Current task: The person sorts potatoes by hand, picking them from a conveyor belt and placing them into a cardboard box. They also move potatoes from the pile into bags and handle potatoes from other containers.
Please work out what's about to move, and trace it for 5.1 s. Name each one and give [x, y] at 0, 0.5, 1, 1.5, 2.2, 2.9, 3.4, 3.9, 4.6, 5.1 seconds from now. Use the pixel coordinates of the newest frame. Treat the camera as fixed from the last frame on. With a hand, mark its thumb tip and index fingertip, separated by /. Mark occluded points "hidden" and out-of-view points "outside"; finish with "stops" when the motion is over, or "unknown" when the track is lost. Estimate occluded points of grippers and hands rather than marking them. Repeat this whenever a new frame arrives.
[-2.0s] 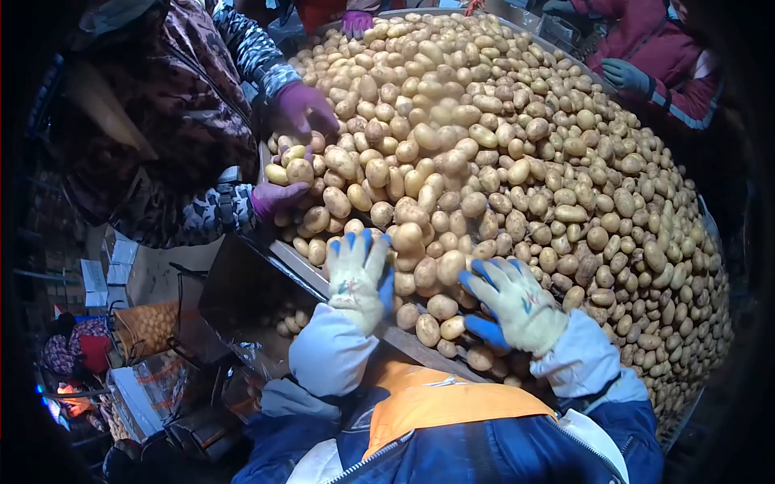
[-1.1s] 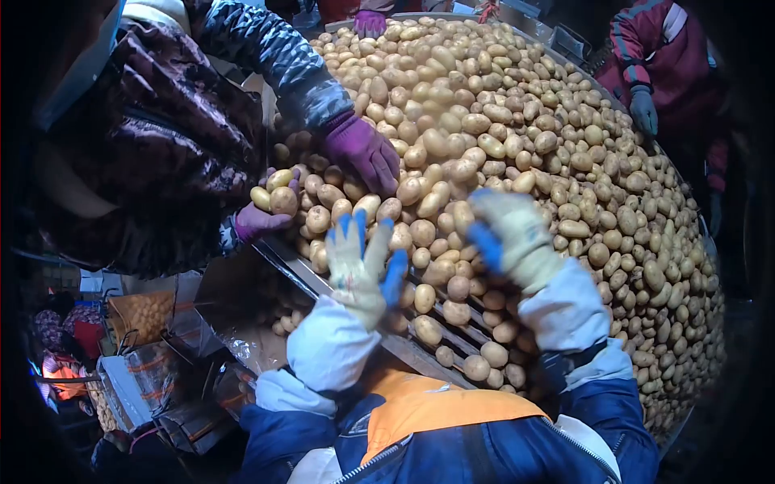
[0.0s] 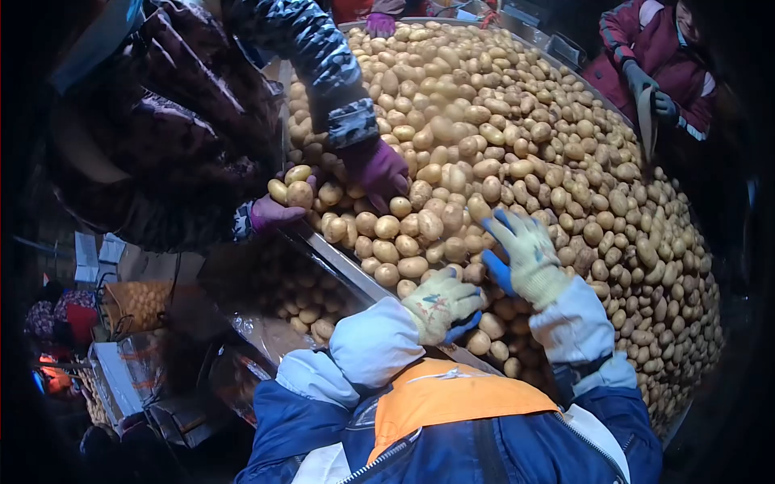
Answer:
round tan potato: hidden hidden hidden hidden hidden [450, 283] [437, 266] [433, 265] [420, 252] [407, 256]
left hand: [468, 321]/[480, 305] [458, 294]/[466, 271] [447, 281]/[450, 263] [447, 274]/[451, 255] [447, 268]/[450, 248] [447, 258]/[466, 249] [429, 243]/[452, 244] [420, 236]/[450, 244] [396, 226]/[442, 229] [384, 230]/[437, 228]
right hand: [488, 253]/[489, 223] [515, 266]/[522, 249] [516, 299]/[518, 277] [508, 232]/[495, 205] [479, 296]/[485, 268] [501, 205]/[491, 197] [470, 213]/[483, 182] [444, 188]/[447, 158] [465, 200]/[455, 189] [467, 194]/[462, 189]

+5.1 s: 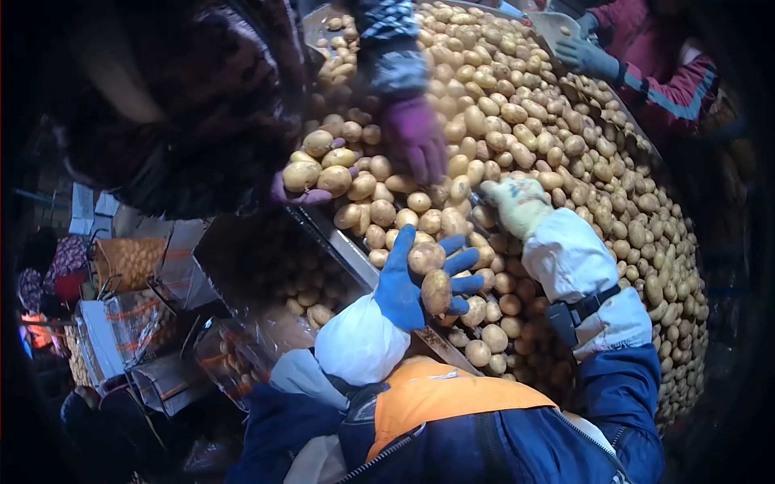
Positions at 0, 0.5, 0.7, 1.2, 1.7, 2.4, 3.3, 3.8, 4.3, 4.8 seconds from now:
round tan potato: [425, 258] [391, 285] [315, 333] [256, 459] [277, 440] hidden hidden hidden hidden hidden
oval brown potato: [436, 292] [408, 317] [334, 360] [272, 463] [296, 434] hidden hidden hidden hidden hidden
small tan potato: hidden [422, 295] [344, 338] [268, 451] hidden hidden hidden hidden hidden hidden
left hand: [403, 225]/[462, 232] [361, 252]/[426, 256] [281, 308]/[334, 306] [239, 463]/[250, 446] [273, 451]/[279, 443] [342, 353]/[338, 347] [446, 244]/[451, 223] [461, 282]/[463, 261] [494, 258]/[498, 232] [500, 263]/[507, 237]
right hand: [493, 197]/[488, 191] [472, 271]/[476, 235] [458, 299]/[453, 268] [437, 307]/[427, 280] [444, 307]/[437, 280] [518, 344]/[528, 303] [536, 255]/[538, 235] [527, 218]/[539, 186] [562, 283]/[570, 261] [539, 255]/[550, 235]

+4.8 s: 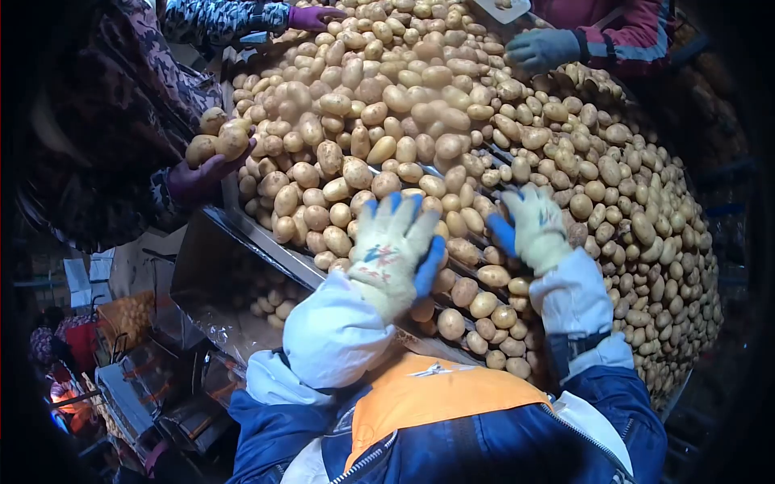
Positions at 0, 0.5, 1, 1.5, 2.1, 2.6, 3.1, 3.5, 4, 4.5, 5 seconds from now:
handful of blemished potatoes: hidden hidden hidden hidden hidden [455, 291] [449, 294] [441, 301] [466, 297] [416, 305] [399, 309]
left hand: [435, 243]/[436, 214] [466, 303]/[470, 285] [445, 271]/[442, 262] [438, 268]/[439, 261] [436, 264]/[442, 276] [436, 242]/[467, 256] [443, 249]/[469, 259] [429, 250]/[458, 259] [451, 248]/[476, 260] [410, 263]/[431, 265] [392, 253]/[409, 284]
right hand: [495, 220]/[504, 195] [520, 288]/[527, 275] [507, 208]/[492, 182] [490, 234]/[491, 204] [496, 233]/[500, 221] [523, 216]/[523, 193] [520, 233]/[494, 200] [515, 235]/[503, 209] [487, 277]/[478, 257] [459, 230]/[456, 204] [500, 174]/[499, 156]

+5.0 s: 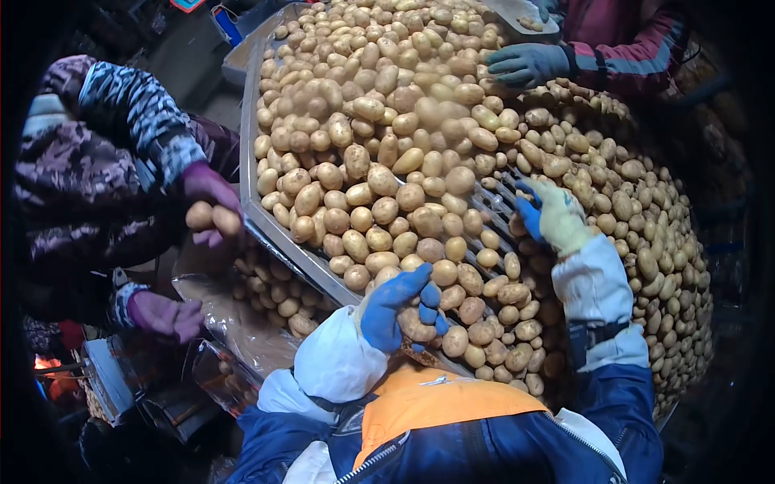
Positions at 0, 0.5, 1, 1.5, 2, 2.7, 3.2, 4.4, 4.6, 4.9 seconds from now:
handful of blemished potatoes: [418, 323] [430, 311] [465, 284] [416, 293] [426, 317] [424, 311] [416, 319] [402, 309] [405, 312] [410, 308]
left hand: [417, 267]/[430, 299] [418, 258]/[443, 277] [442, 240]/[477, 250] [396, 242]/[429, 254] [412, 264]/[435, 289] [417, 277]/[439, 268] [410, 279]/[444, 289] [397, 258]/[426, 265] [402, 264]/[429, 273] [406, 258]/[436, 270]
right hand: [522, 199]/[523, 182] [488, 205]/[481, 180] [494, 236]/[495, 217] [490, 226]/[486, 211] [487, 215]/[484, 213] [462, 239]/[464, 208] [425, 299]/[408, 258] [515, 186]/[515, 160] [508, 210]/[509, 184] [509, 192]/[500, 173]

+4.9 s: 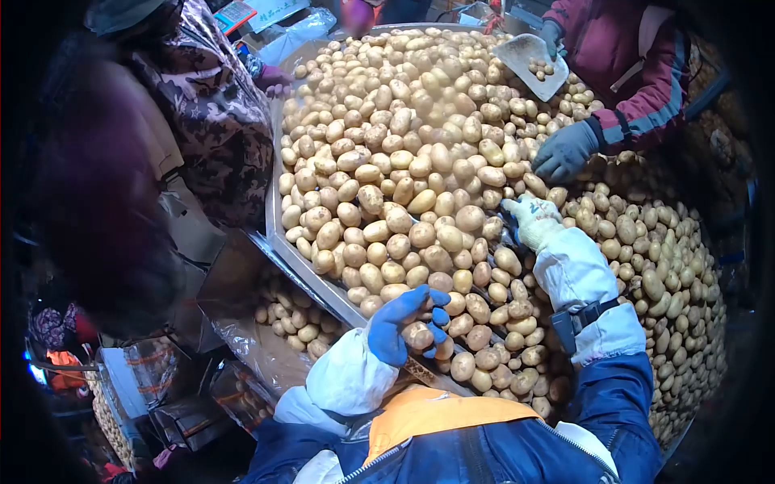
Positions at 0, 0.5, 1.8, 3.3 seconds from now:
handful of blemished potatoes: [418, 333] [420, 333] [448, 302] [317, 472]
left hand: [414, 288]/[442, 300] [417, 289]/[442, 300] [422, 265]/[460, 268] [298, 478]/[304, 474]
right hand: [515, 225]/[506, 207] [515, 219]/[507, 207] [497, 288]/[492, 272] [414, 337]/[398, 318]

